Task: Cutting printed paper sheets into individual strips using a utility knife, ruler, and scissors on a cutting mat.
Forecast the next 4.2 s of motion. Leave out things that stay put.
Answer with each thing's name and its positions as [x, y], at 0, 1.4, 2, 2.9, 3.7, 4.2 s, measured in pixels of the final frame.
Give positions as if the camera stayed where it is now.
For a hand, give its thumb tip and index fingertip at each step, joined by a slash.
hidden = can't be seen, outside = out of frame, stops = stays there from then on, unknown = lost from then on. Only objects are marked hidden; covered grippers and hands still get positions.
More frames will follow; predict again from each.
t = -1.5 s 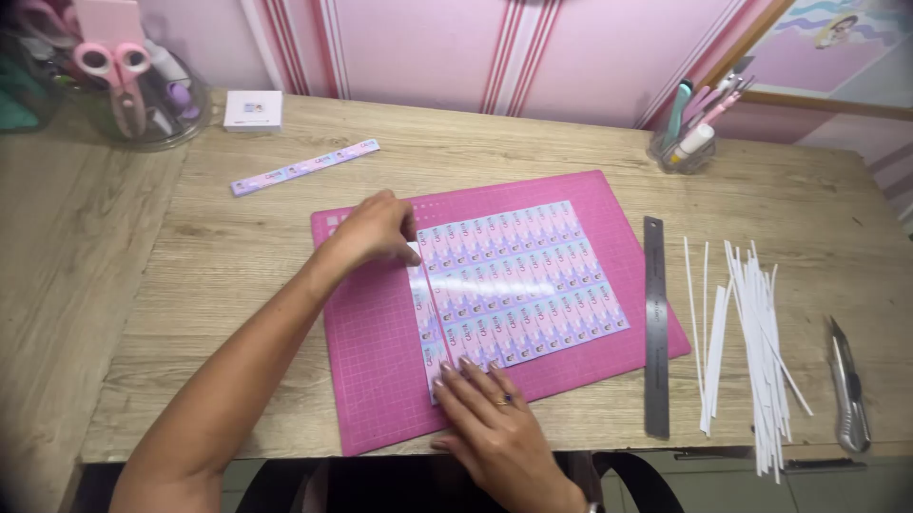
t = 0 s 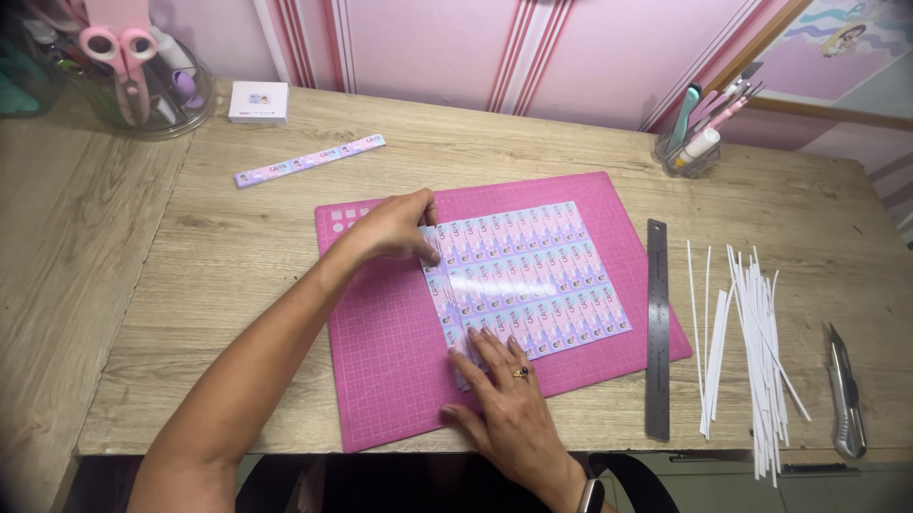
stack of printed label strips: [524, 289] [538, 285] [542, 286] [542, 285] [541, 288] [556, 283]
left hand: [433, 266]/[429, 225] [474, 249]/[468, 223] [495, 242]/[489, 210] [507, 231]/[506, 206] [497, 236]/[495, 227] [517, 250]/[502, 212]
right hand: [442, 409]/[452, 353] [467, 394]/[494, 328] [484, 386]/[512, 322] [500, 374]/[530, 313] [526, 362]/[547, 303] [578, 312]/[604, 269]

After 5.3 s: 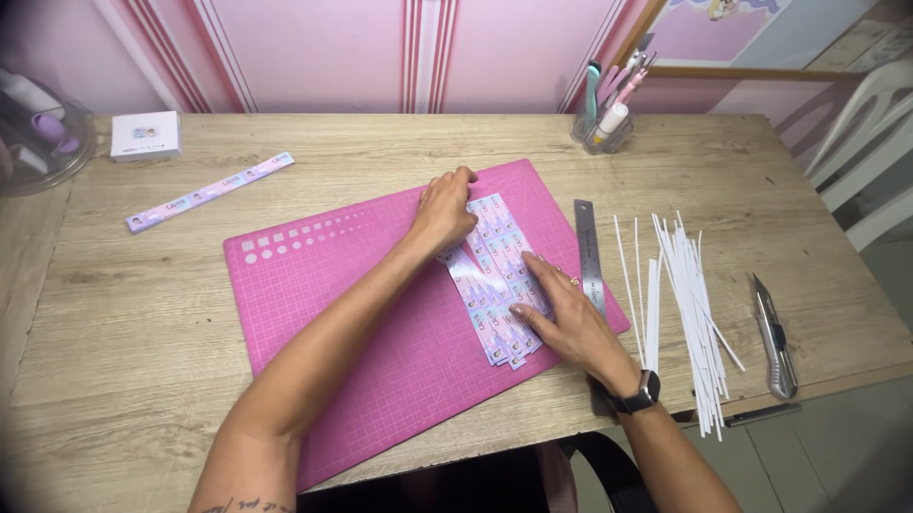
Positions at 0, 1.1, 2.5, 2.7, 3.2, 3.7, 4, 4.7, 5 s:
stack of printed label strips: [499, 282] [498, 283] [454, 312] [432, 342] [407, 440] [392, 426] [390, 326] [392, 343] [395, 347]
left hand: [469, 222]/[471, 184] [490, 201]/[492, 187] [448, 325]/[441, 276] [447, 345]/[452, 294] [447, 478]/[425, 407] [388, 417]/[409, 374] [379, 322]/[382, 316] [333, 363]/[367, 328] [343, 375]/[359, 349]
right hand: [516, 313]/[524, 260] [517, 302]/[530, 251] [459, 377]/[473, 317] [413, 440]/[434, 353] [439, 481]/[443, 405] [449, 400]/[412, 381] [445, 339]/[427, 317] [438, 327]/[426, 317] [579, 314]/[553, 277]

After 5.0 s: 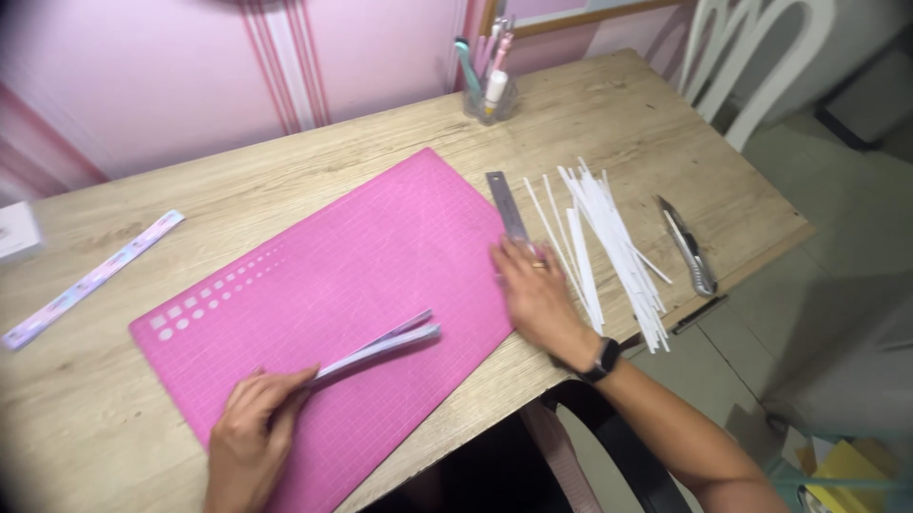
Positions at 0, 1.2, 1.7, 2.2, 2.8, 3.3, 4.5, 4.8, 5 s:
stack of printed label strips: [349, 358] [294, 366] [286, 357] [301, 345] [295, 345] [294, 348] [300, 336] [298, 340] [302, 343]
thin bundle of printed label strips: [94, 279] [94, 279] [94, 279] [98, 250] [118, 251] [121, 258] hidden hidden hidden
metal ruler: [519, 245] [560, 285] stops
left hand: [302, 401]/[312, 370] [269, 366]/[277, 347] [271, 363]/[275, 346] [53, 281]/[28, 246] [93, 294]/[99, 271] [87, 292]/[84, 272] [275, 352]/[287, 328] [275, 353]/[284, 329] [276, 355]/[281, 339]
right hand: [520, 277]/[487, 247] [376, 357]/[357, 324] [354, 334]/[332, 309] [362, 319]/[344, 318] [359, 323]/[337, 313] [359, 325]/[337, 315] [361, 314]/[344, 304] [360, 313]/[344, 304] [365, 312]/[354, 301]

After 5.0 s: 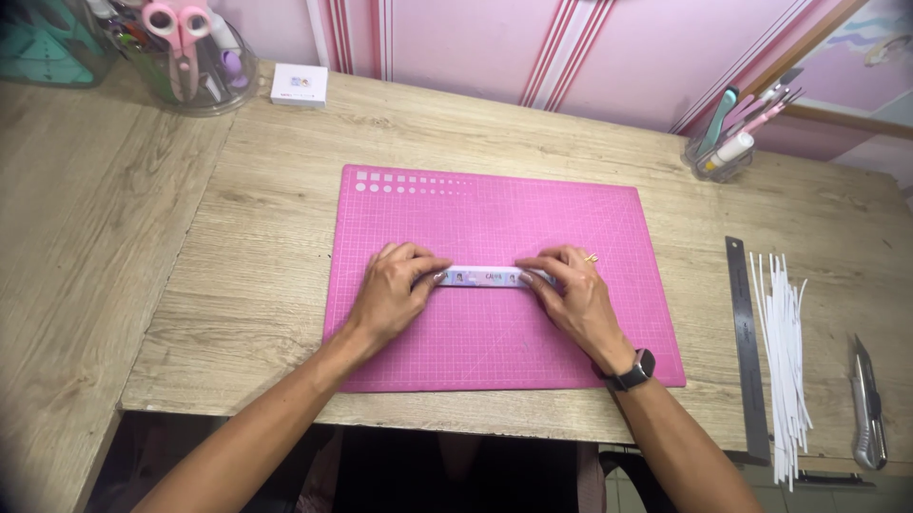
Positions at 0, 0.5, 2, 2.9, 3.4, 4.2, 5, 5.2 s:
white-handled scissors: hidden hidden [527, 277] [612, 422] [578, 452] [669, 460] [646, 398] [573, 462]
printed label strip: hidden hidden hidden [481, 283] [508, 310] [533, 354] [499, 317] [496, 346]
left hand: [437, 279]/[445, 268] [446, 290]/[447, 272] [594, 359]/[601, 361] [500, 285]/[500, 280] [528, 306]/[535, 292] [550, 349]/[584, 321] [508, 305]/[512, 303] [518, 335]/[535, 333]
right hand: [526, 280]/[521, 266] [522, 283]/[517, 265] [637, 355]/[615, 354] [568, 459]/[579, 471] [582, 511]/[562, 509] [601, 473]/[612, 471] [610, 430]/[602, 429] outside

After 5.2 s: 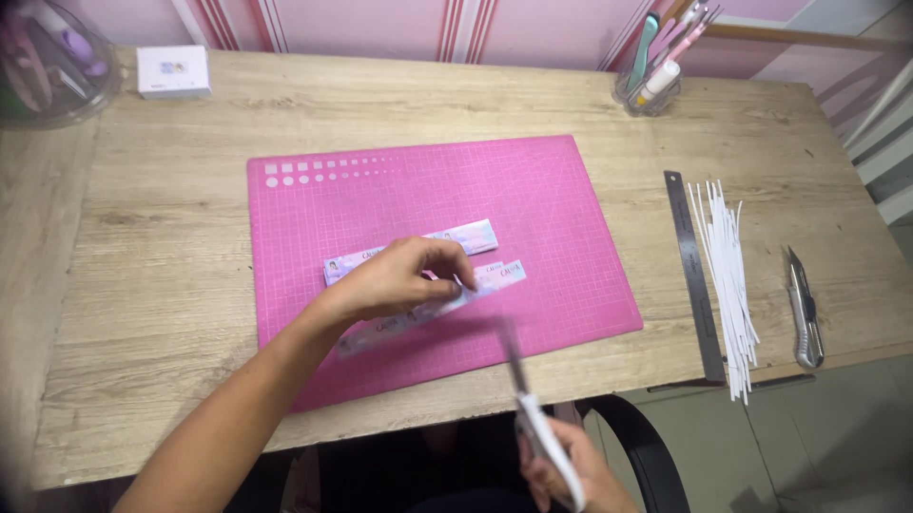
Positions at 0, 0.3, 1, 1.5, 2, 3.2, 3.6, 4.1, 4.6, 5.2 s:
white-handled scissors: [529, 406] [515, 409] [512, 407] [509, 411] [545, 408] [540, 419] [506, 414] [506, 413] [506, 424] [527, 430]
printed label strip: [435, 308] [448, 341] [446, 346] [446, 349] [412, 332] [475, 318] [478, 334] [477, 337] [468, 337] [477, 308]
left hand: [457, 293]/[473, 288] [468, 332]/[501, 322] [470, 335]/[502, 324] [473, 342]/[502, 326] [474, 309]/[482, 301] [470, 327]/[496, 312] [467, 343]/[501, 332] [467, 345]/[503, 335] [463, 344]/[496, 332] [471, 290]/[459, 269]
right hand: [526, 471]/[523, 464] [507, 465]/[525, 468] [497, 460]/[522, 464] [495, 466]/[520, 471] [521, 458]/[529, 461] [537, 479]/[523, 467] [495, 472]/[518, 472] [496, 471]/[516, 473] [500, 486]/[521, 491] [519, 494]/[537, 491]

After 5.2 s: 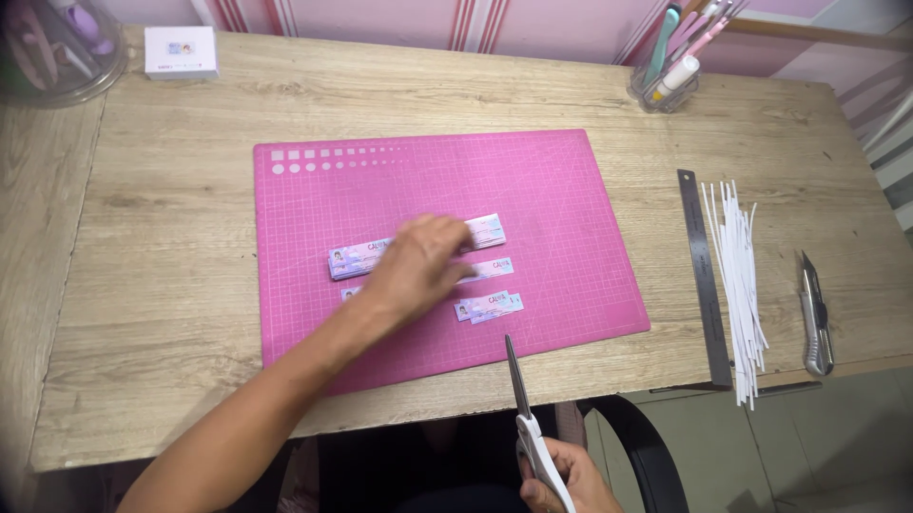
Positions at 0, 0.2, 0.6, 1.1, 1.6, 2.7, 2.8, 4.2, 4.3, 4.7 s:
stack of printed label strips: [399, 247] [399, 247] [399, 247] [399, 247] [399, 247] [286, 254] [279, 257] [303, 249] stops
white-handled scissors: [528, 425] [526, 422] [521, 418] [518, 417] [522, 413] [512, 402] [507, 400] [574, 288] [597, 269] [567, 278]
printed label strip: [471, 272] [471, 272] [471, 272] [457, 271] [425, 278] [408, 278] [408, 278] [479, 307] [487, 308] [429, 315]
left hand: [477, 284]/[465, 261] [447, 285]/[454, 263] [440, 280]/[453, 261] [439, 271]/[448, 260] [412, 289]/[414, 270] [271, 254]/[314, 227] [303, 257]/[304, 221] [424, 342]/[420, 327] [424, 350]/[430, 333] [436, 311]/[455, 306]
right hand: [519, 488]/[537, 485] [516, 485]/[533, 485] [506, 479]/[522, 476] [501, 476]/[521, 477] [502, 471]/[519, 469] [493, 460]/[510, 452] [489, 459]/[507, 453] [510, 322]/[521, 318] [516, 290]/[539, 293] [518, 319]/[534, 293]

